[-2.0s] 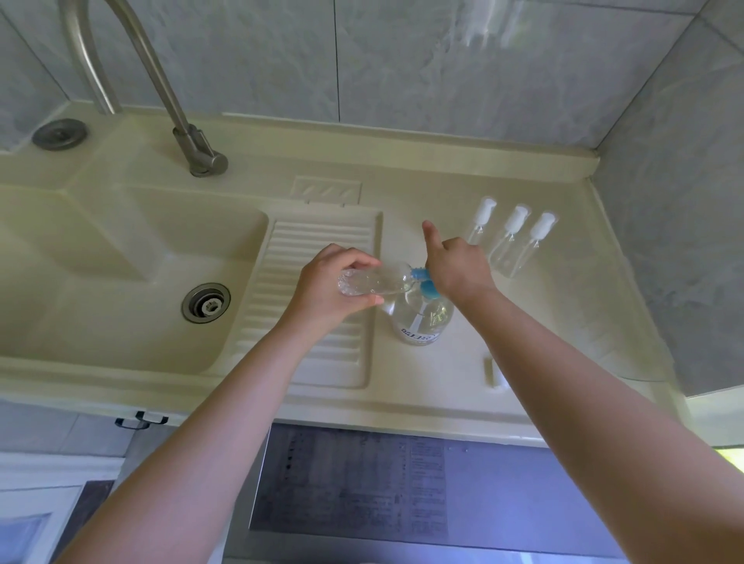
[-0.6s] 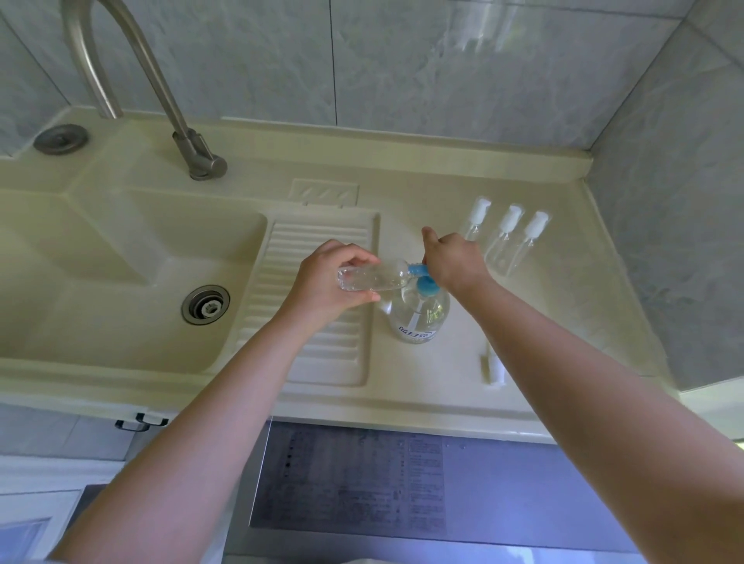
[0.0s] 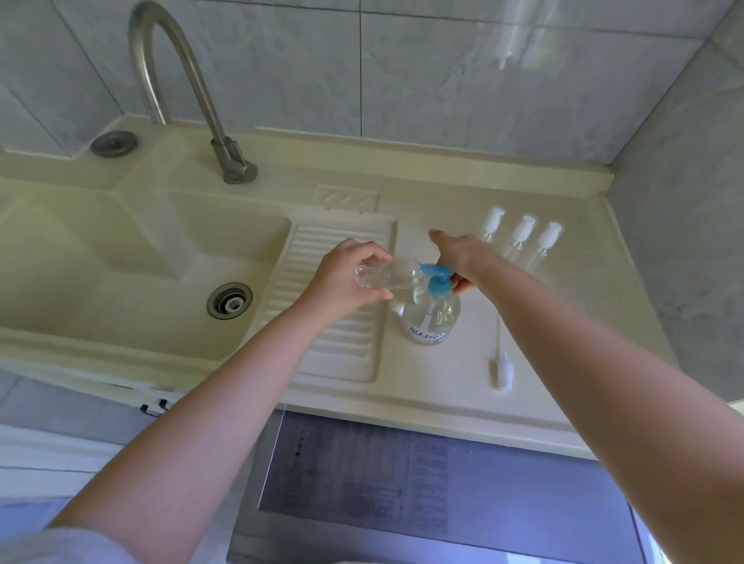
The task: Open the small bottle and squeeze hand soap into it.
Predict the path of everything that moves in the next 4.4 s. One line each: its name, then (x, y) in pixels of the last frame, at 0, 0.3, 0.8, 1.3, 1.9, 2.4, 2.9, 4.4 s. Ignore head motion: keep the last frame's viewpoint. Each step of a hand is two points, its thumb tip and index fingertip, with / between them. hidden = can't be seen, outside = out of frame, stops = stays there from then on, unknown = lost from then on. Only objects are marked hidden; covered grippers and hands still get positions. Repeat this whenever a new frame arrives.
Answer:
right hand: (434, 233)/(438, 270) (436, 231)/(441, 269) (442, 241)/(440, 265) (440, 233)/(440, 268) (446, 243)/(443, 264) (447, 235)/(442, 260) stops

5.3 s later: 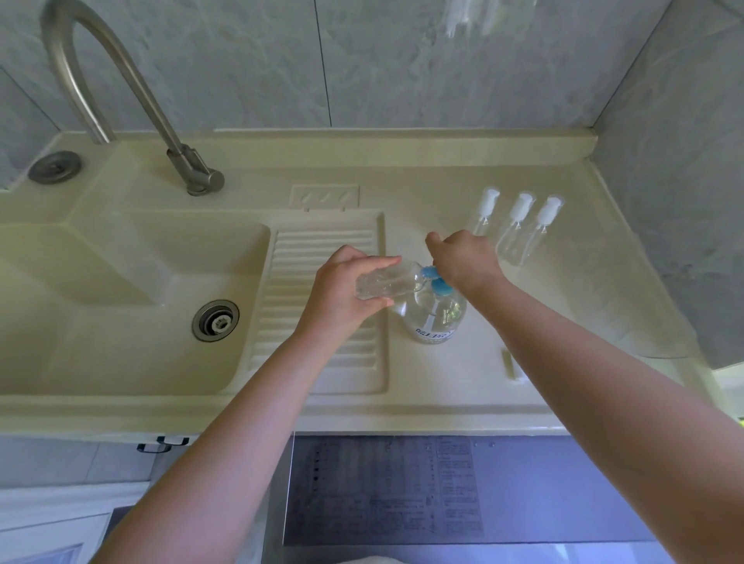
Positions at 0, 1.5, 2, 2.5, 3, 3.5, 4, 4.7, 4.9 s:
left hand: (391, 301)/(397, 253) (392, 303)/(384, 268) stops
right hand: (437, 237)/(447, 265) (431, 221)/(435, 263) (438, 221)/(436, 266) (437, 219)/(436, 260) (444, 236)/(441, 261) (441, 231)/(442, 265) (447, 236)/(443, 261) (446, 234)/(443, 260) (448, 265)/(450, 257)

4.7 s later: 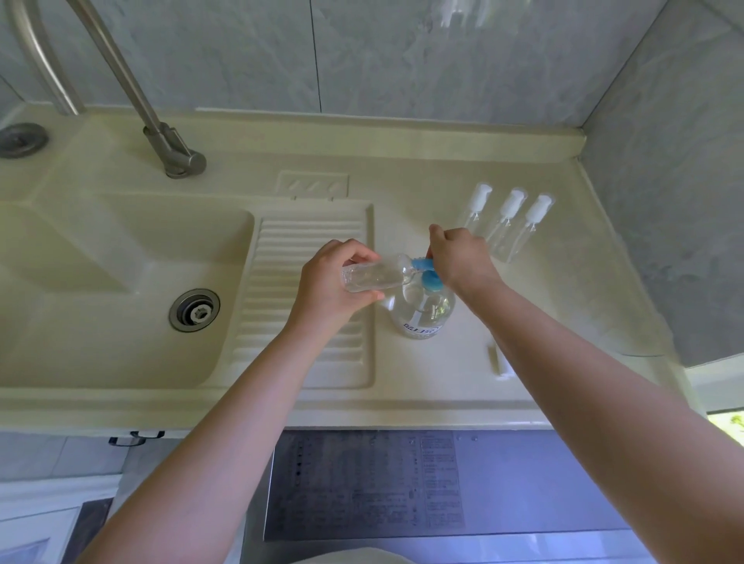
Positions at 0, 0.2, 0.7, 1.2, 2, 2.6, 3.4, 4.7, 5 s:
right hand: (437, 228)/(433, 254) (438, 260)/(440, 252) (438, 252)/(438, 246) (433, 236)/(435, 260) (435, 229)/(432, 259) (432, 234)/(431, 245) (433, 243)/(435, 234) (439, 250)/(438, 252) (422, 217)/(427, 256)

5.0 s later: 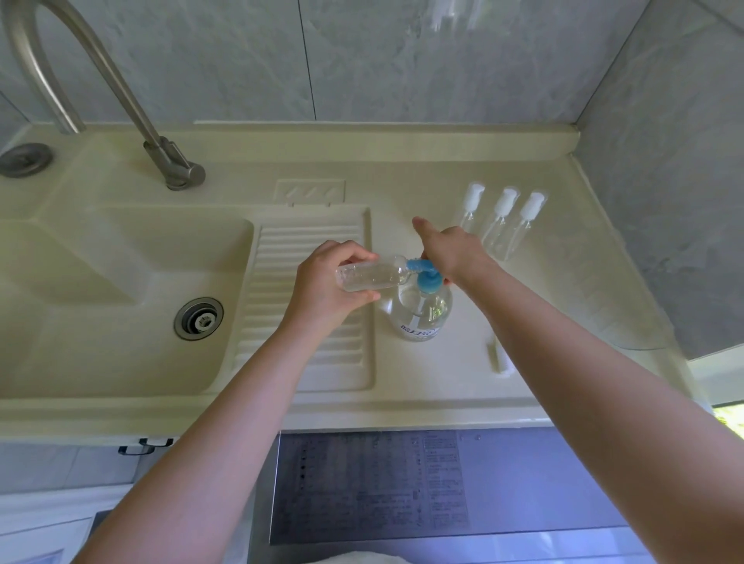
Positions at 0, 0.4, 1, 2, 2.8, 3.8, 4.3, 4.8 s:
right hand: (415, 218)/(422, 257) (427, 232)/(427, 257) (431, 240)/(426, 249) (437, 238)/(433, 253) (428, 240)/(426, 262) (432, 251)/(430, 252) (417, 230)/(422, 257) (417, 218)/(414, 261)

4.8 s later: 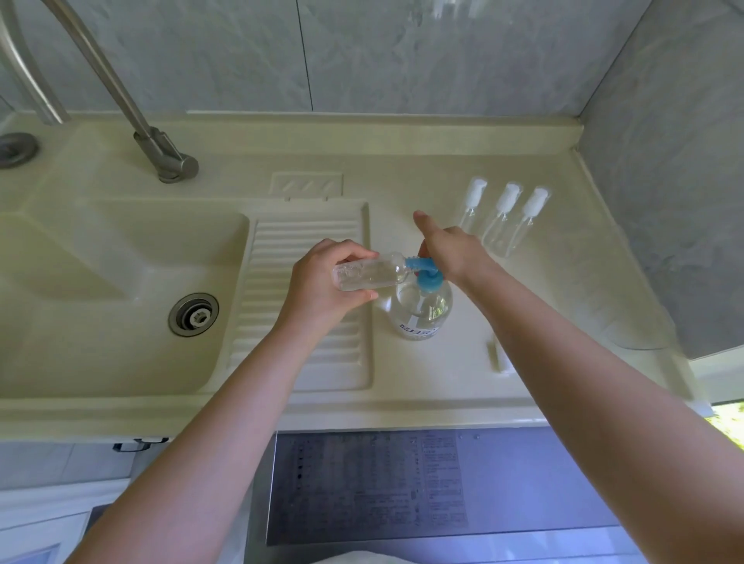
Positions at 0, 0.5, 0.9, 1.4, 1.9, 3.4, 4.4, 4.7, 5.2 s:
right hand: (418, 214)/(414, 258) (417, 212)/(417, 259) (433, 239)/(431, 249) (432, 246)/(428, 234) (432, 249)/(436, 247) (421, 228)/(426, 262) (421, 220)/(418, 252) (425, 224)/(423, 257) (428, 228)/(422, 258)

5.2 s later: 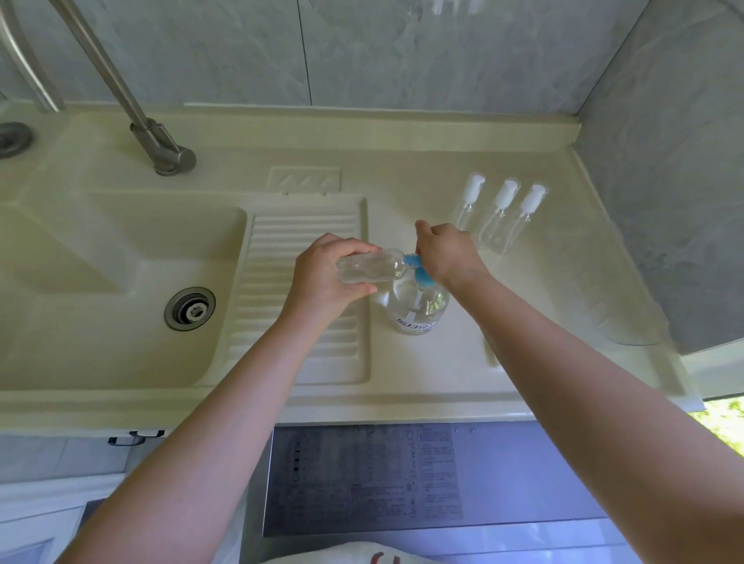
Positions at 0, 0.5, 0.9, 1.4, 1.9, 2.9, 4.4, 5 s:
right hand: (426, 223)/(421, 252) (429, 216)/(425, 258) (433, 217)/(431, 257) (437, 223)/(431, 255) (440, 243)/(441, 253) (436, 237)/(434, 249) (428, 228)/(434, 258) (434, 241)/(445, 251)

